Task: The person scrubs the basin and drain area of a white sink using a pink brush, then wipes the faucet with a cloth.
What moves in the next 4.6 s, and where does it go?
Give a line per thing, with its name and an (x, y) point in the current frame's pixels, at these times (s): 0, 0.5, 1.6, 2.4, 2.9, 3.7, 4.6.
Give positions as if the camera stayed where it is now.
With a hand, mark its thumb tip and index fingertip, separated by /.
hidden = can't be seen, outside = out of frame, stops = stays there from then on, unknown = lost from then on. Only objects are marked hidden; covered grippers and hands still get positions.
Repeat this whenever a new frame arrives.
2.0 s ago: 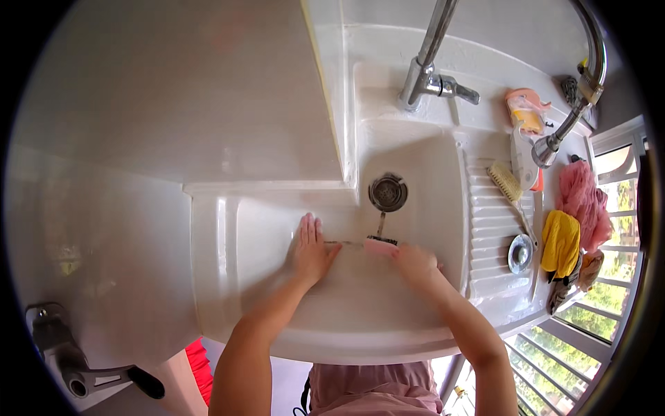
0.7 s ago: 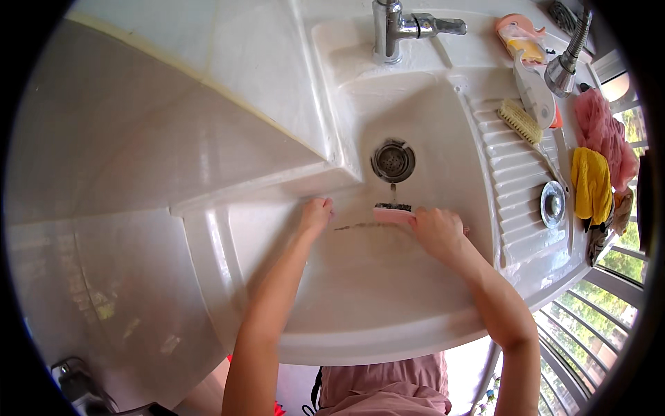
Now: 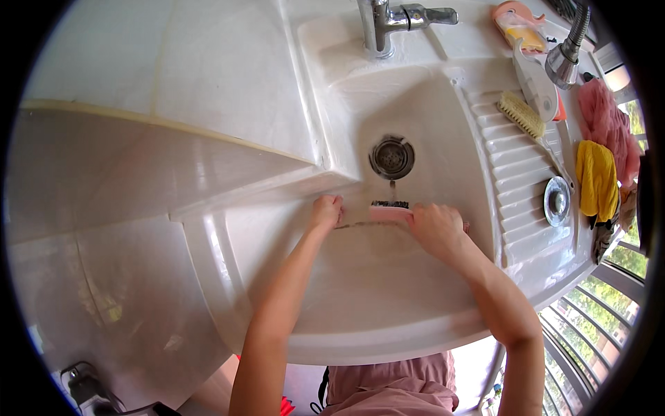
pink scrub brush with dark bristles: (393, 213) (393, 217) (397, 206) (386, 207) (378, 200) (378, 196) (345, 202)
left hand: (337, 195)/(337, 210) (331, 196)/(332, 212) (312, 204)/(311, 213) (361, 235)/(358, 207) (340, 235)/(325, 209) (340, 235)/(329, 206) (336, 233)/(321, 207)
right hand: (412, 216)/(423, 219) (416, 221)/(423, 224) (422, 222)/(422, 209) (402, 232)/(390, 206) (403, 209)/(398, 197) (400, 202)/(405, 200) (373, 211)/(379, 209)

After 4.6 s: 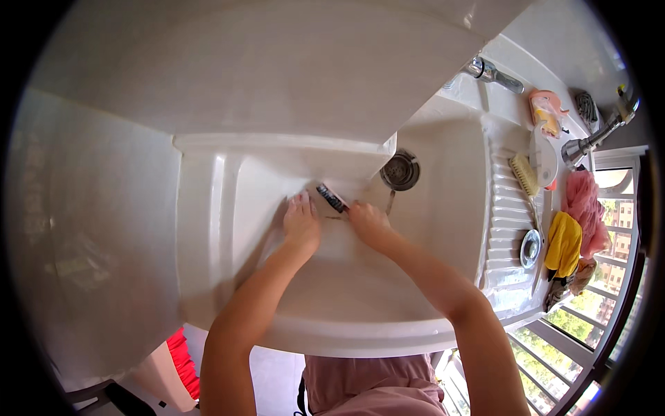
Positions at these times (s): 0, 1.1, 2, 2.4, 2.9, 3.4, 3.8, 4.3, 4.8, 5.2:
pink scrub brush with dark bristles: (334, 199) (366, 196) (387, 191) (385, 193) (385, 196) (379, 194) (377, 192) (376, 198) (398, 182) (397, 175)
left hand: (315, 226)/(308, 197) (290, 234)/(295, 212) (334, 189)/(328, 203) (337, 190)/(334, 203) (325, 190)/(321, 206) (326, 191)/(324, 205) (326, 191)/(324, 204) (342, 193)/(340, 205) (352, 190)/(349, 204) (354, 189)/(352, 205)
right hand: (359, 215)/(364, 214) (376, 207)/(359, 187) (398, 212)/(386, 187) (396, 215)/(389, 193) (393, 211)/(392, 193) (390, 210)/(388, 192) (394, 217)/(387, 192) (398, 223)/(388, 197) (415, 208)/(412, 187) (413, 200)/(407, 176)

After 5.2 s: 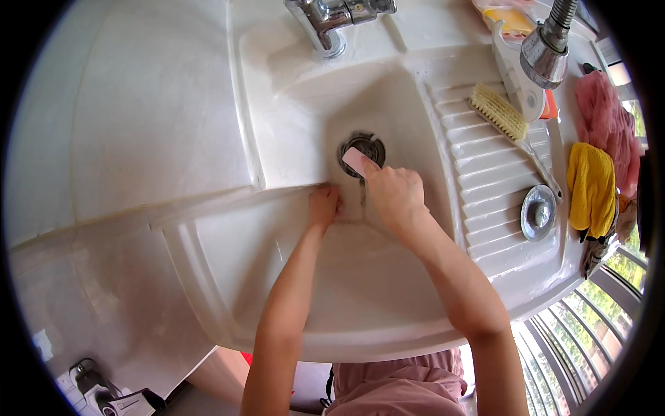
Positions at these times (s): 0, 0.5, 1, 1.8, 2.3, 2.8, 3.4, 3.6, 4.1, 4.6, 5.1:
pink scrub brush with dark bristles: (359, 162) (347, 197) (320, 200) (313, 197) (295, 234) (302, 263) (318, 259) (317, 262) (297, 270) (299, 276) (291, 284)
left hand: (335, 185)/(339, 200) (315, 192)/(319, 207) (284, 225)/(284, 227) (291, 241)/(293, 242) (286, 282)/(286, 282) (276, 288)/(278, 287) (275, 295)/(278, 295) (275, 296)/(279, 295) (259, 285)/(258, 269) (246, 281)/(252, 265) (251, 274)/(255, 260)
right hand: (385, 184)/(372, 158) (372, 209)/(359, 191) (347, 200)/(318, 192) (329, 204)/(296, 200) (311, 222)/(284, 219) (325, 255)/(309, 247) (320, 263)/(343, 261) (311, 265)/(335, 262) (307, 272)/(299, 266) (303, 286)/(291, 282) (300, 297)/(289, 290)

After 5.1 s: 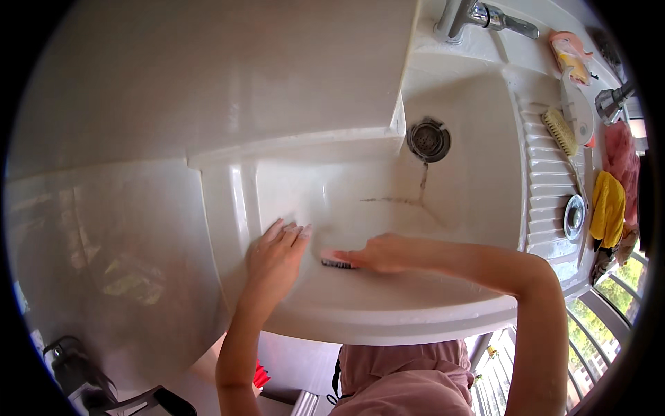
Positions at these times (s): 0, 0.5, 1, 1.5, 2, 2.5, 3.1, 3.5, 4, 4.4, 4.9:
pink scrub brush with dark bristles: (339, 259) (408, 257) (362, 175) (384, 174) (416, 171) (428, 167) (413, 169) (431, 156) (410, 151) (406, 160) (402, 146)
left hand: (297, 242)/(305, 226) (320, 271)/(320, 271) (331, 225)/(330, 210) (336, 217)/(328, 196) (336, 183)/(331, 186) (371, 168)/(369, 184) (390, 167)/(388, 182) (392, 162)/(394, 179) (375, 171)/(377, 189) (353, 167)/(354, 186) (388, 159)/(384, 176)
right hand: (349, 274)/(333, 266) (405, 275)/(387, 263) (395, 190)/(365, 173) (399, 181)/(372, 167) (430, 181)/(416, 164) (448, 178)/(429, 167) (444, 182)/(422, 165) (455, 181)/(439, 158) (411, 183)/(417, 149) (404, 177)/(413, 152) (400, 181)/(403, 143)

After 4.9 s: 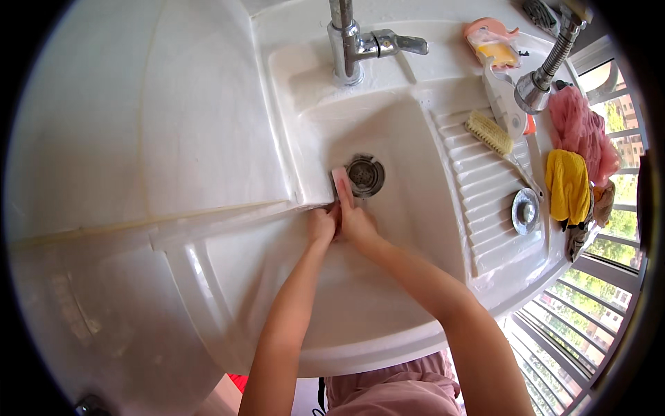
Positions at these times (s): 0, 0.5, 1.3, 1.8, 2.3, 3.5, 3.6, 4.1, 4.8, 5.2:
pink scrub brush with dark bristles: (343, 185) (295, 232) (329, 215) (348, 209) (309, 214) (272, 224) (294, 218) (287, 220) (319, 259) (308, 277)
left hand: (334, 199)/(334, 216) (287, 250)/(286, 247) (298, 271)/(291, 258) (300, 272)/(293, 257) (304, 269)/(300, 262) (265, 220)/(280, 216) (271, 220)/(285, 218) (271, 229)/(262, 222) (268, 233)/(260, 218) (267, 240)/(256, 225)
right hand: (348, 218)/(343, 183) (325, 228)/(301, 218) (346, 222)/(317, 214) (357, 227)/(334, 209) (337, 204)/(304, 212) (305, 224)/(271, 223) (317, 222)/(285, 217) (310, 216)/(282, 219) (331, 250)/(308, 251) (319, 280)/(320, 273)

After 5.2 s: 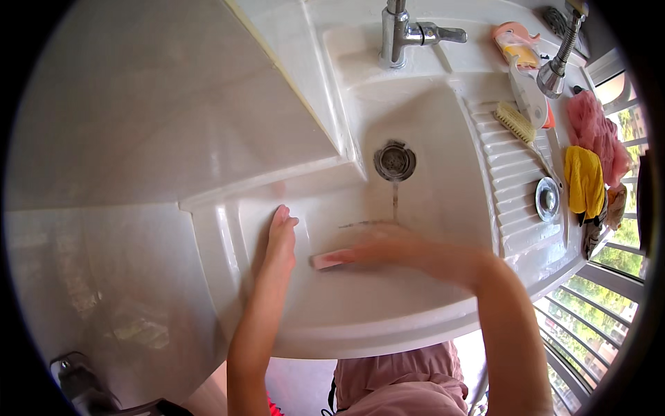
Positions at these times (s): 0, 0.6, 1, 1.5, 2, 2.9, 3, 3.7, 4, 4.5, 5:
pink scrub brush with dark bristles: (331, 259) (356, 237) (355, 225) (361, 224) (356, 205) (363, 203) (362, 202) (362, 203) (347, 206) (328, 210) (359, 199)
left hand: (294, 217)/(283, 204) (306, 220)/(293, 205) (326, 250)/(323, 227) (324, 237)/(322, 230) (345, 225)/(338, 225) (338, 226)/(333, 226) (336, 227)/(330, 227) (336, 227)/(334, 228) (334, 227)/(330, 228) (340, 226)/(336, 228) (330, 223)/(326, 229)
right hand: (343, 262)/(344, 257) (366, 240)/(363, 215) (381, 228)/(357, 220) (389, 229)/(369, 219) (378, 215)/(349, 200) (387, 210)/(357, 197) (387, 210)/(357, 197) (385, 208)/(353, 198) (372, 210)/(344, 200) (352, 213)/(328, 203) (379, 202)/(351, 194)

